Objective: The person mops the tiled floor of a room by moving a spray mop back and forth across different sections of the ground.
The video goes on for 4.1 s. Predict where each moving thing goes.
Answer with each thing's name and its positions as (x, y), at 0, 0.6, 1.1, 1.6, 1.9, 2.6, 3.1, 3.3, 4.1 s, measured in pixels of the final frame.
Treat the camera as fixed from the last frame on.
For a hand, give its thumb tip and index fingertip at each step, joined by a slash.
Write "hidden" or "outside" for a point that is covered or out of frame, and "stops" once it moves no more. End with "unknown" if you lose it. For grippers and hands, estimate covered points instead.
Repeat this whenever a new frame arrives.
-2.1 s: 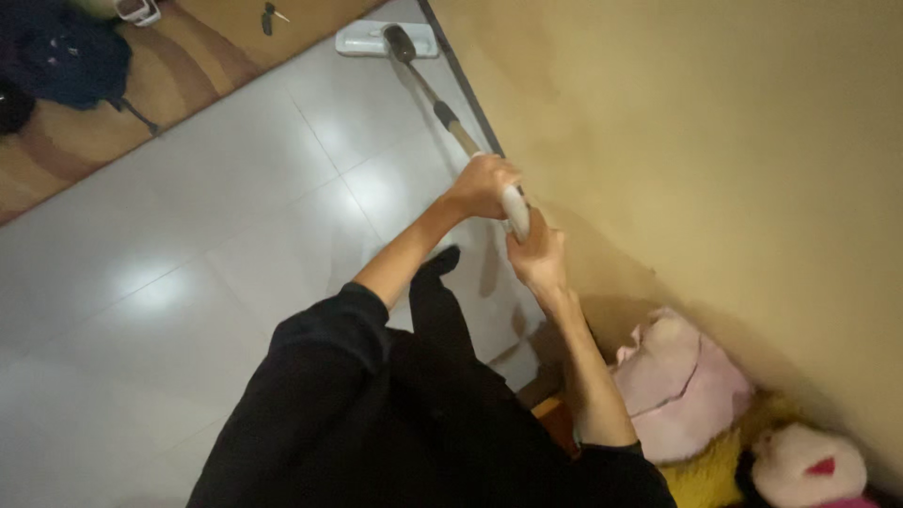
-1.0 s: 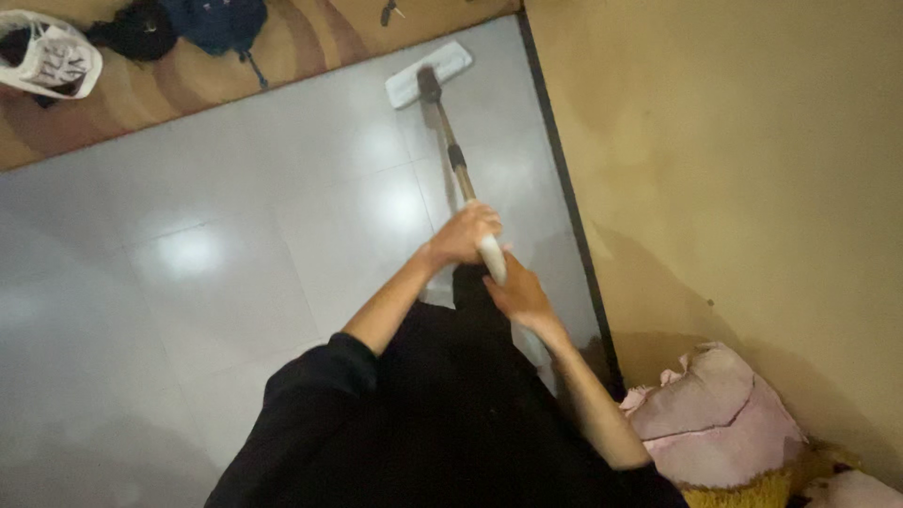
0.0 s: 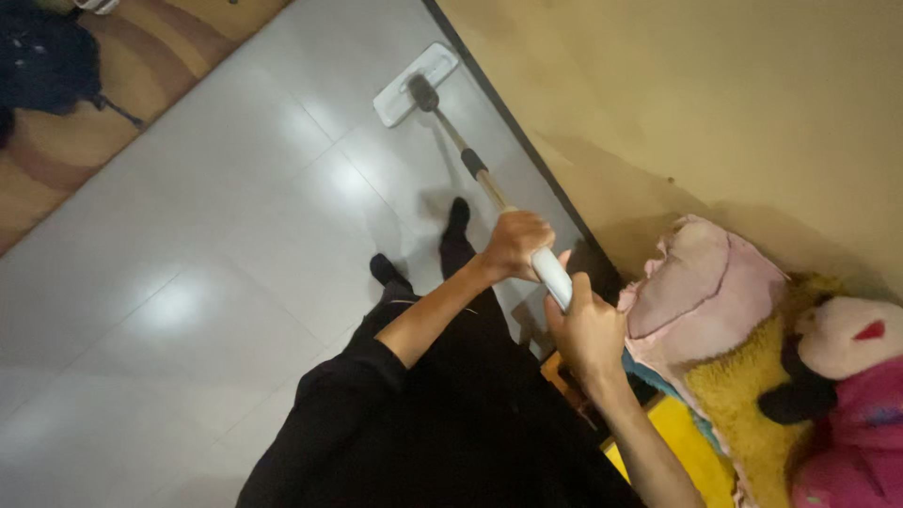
white flat-head spray mop: (476, 165) (457, 20) (454, 63) (332, 178) (283, 232) (200, 351) (176, 501) (156, 505) outside
left hand: (563, 256)/(537, 249) (546, 92)/(536, 81) (549, 124)/(530, 122) (426, 243)/(406, 238) (390, 260)/(361, 269) (302, 354)/(280, 353) (297, 505)/(272, 505) (287, 497)/(268, 495) outside
right hand: (550, 294)/(574, 293) (549, 116)/(563, 107) (552, 157)/(549, 138) (420, 275)/(422, 248) (385, 310)/(383, 288) (294, 413)/(281, 376) outside outside outside

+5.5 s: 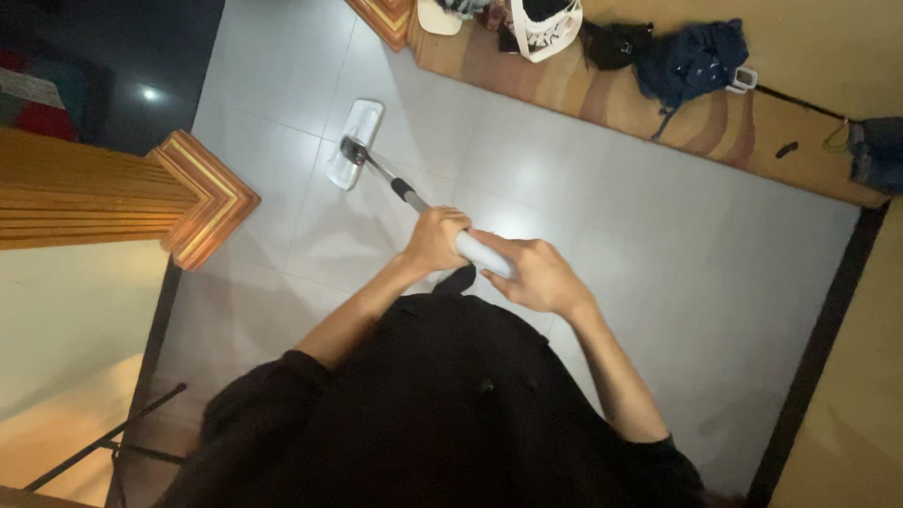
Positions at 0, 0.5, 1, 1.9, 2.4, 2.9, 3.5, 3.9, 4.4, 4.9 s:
white flat-head spray mop: (402, 190) (289, 107) outside (128, 26) outside outside outside outside outside (287, 112)
left hand: (475, 250)/(465, 239) (358, 171)/(332, 171) (246, 83)/(225, 70) (181, 146)/(158, 129) outside outside outside outside (182, 37)/(164, 14) (270, 240)/(272, 208)
right hand: (486, 277)/(471, 229) (347, 209)/(334, 159) (203, 85)/(213, 44) (124, 158)/(147, 127) outside outside outside outside outside (182, 201)/(244, 218)

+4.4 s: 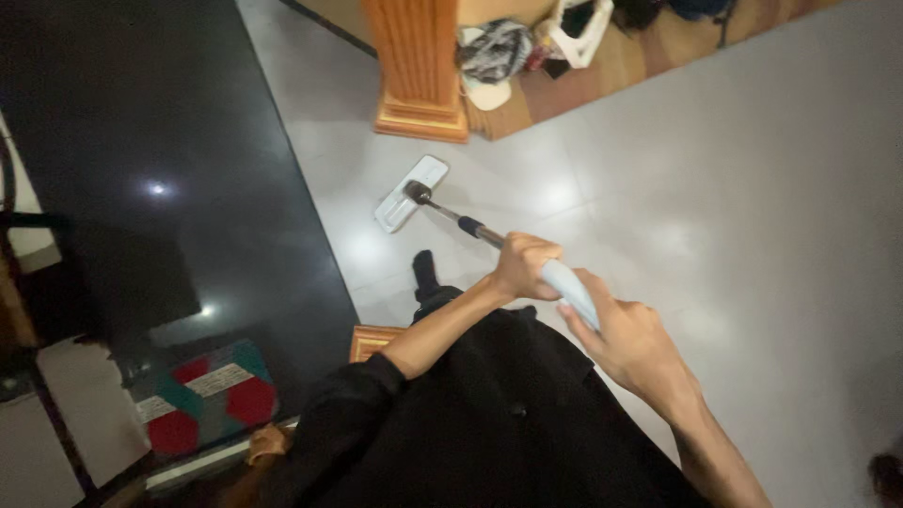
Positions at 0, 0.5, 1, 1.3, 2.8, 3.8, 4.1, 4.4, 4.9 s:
white flat-head spray mop: (471, 227) (682, 272) (716, 190) (782, 169) outside outside outside outside outside
left hand: (574, 278)/(543, 271) (741, 374)/(722, 349) (736, 279)/(718, 266) (848, 254)/(814, 244) outside outside outside outside outside
right hand: (566, 309)/(574, 275) (725, 398)/(767, 376) (722, 310)/(745, 268) (846, 282)/(865, 245) outside outside outside outside outside

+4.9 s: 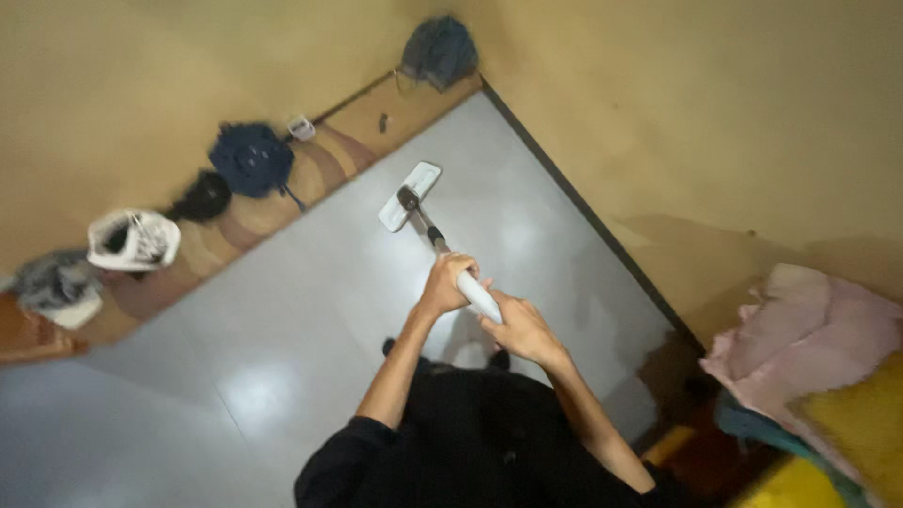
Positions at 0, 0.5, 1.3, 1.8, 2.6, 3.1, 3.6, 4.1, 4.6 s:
white flat-head spray mop: (436, 237) (464, 233) (465, 124) (461, 58) (365, 30) outside outside outside (387, 13)
left hand: (492, 283)/(470, 278) (526, 281)/(503, 281) (546, 154)/(540, 146) (534, 47)/(529, 58) (404, 6)/(399, 6) outside outside outside outside
right hand: (486, 321)/(486, 306) (516, 308)/(533, 295) (580, 133)/(570, 124) outside outside outside outside outside outside

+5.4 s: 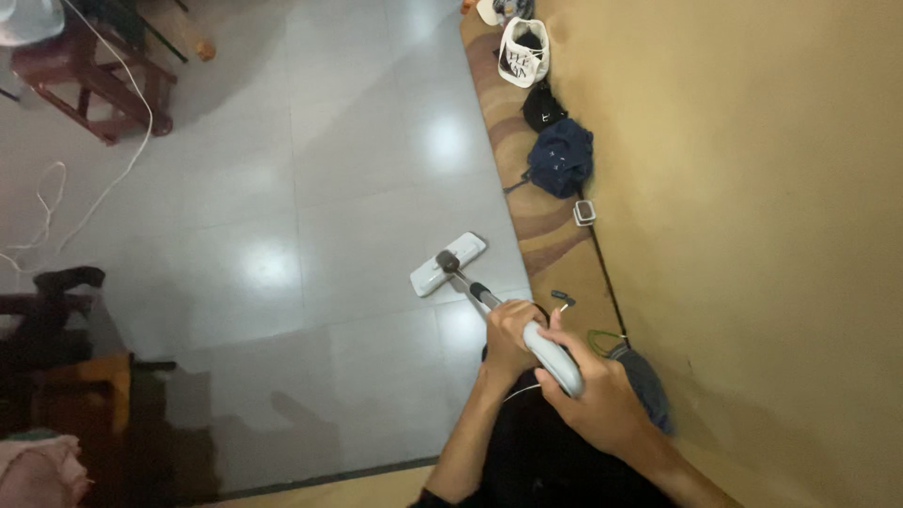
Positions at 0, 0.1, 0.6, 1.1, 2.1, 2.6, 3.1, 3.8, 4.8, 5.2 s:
white flat-head spray mop: (481, 294) (481, 299) (477, 283) (466, 276) (432, 280) (416, 261) (406, 284) (415, 280) (425, 288) (416, 282)
left hand: (554, 325)/(537, 327) (552, 330)/(536, 336) (534, 294)/(515, 307) (518, 309)/(502, 319) (495, 305)/(482, 312) (479, 287)/(466, 287) (458, 298)/(446, 313) (477, 305)/(462, 311) (490, 307)/(474, 313) (476, 311)/(460, 308)
right hand: (540, 374)/(545, 329) (536, 387)/(541, 343) (521, 345)/(525, 318) (511, 361)/(517, 344) (493, 347)/(494, 320) (465, 320)/(470, 296) (453, 356)/(450, 323) (468, 348)/(462, 307) (485, 357)/(483, 311) (473, 361)/(472, 326)

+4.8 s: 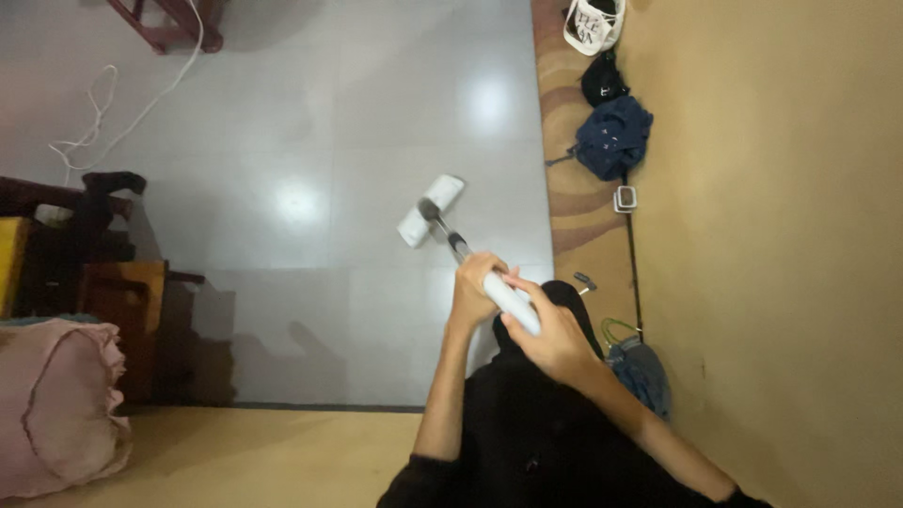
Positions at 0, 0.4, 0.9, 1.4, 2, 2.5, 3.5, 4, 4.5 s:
white flat-head spray mop: (459, 244) (450, 237) (454, 236) (443, 246) (472, 250) (470, 236) (454, 221) (459, 227) (470, 246)
left hand: (519, 274)/(502, 277) (503, 276)/(489, 270) (528, 365)/(533, 349) (494, 381)/(504, 370) (528, 338)/(512, 346) (471, 285)/(466, 266) (514, 267)/(508, 278) (521, 257)/(524, 271) (535, 280)/(536, 285)
right hand: (508, 321)/(513, 277) (495, 323)/(500, 290) (500, 311)/(511, 291) (485, 337)/(491, 314) (524, 324)/(530, 310) (524, 304)/(532, 291) (501, 306)/(505, 300) (514, 310)/(525, 280) (526, 336)/(537, 291)

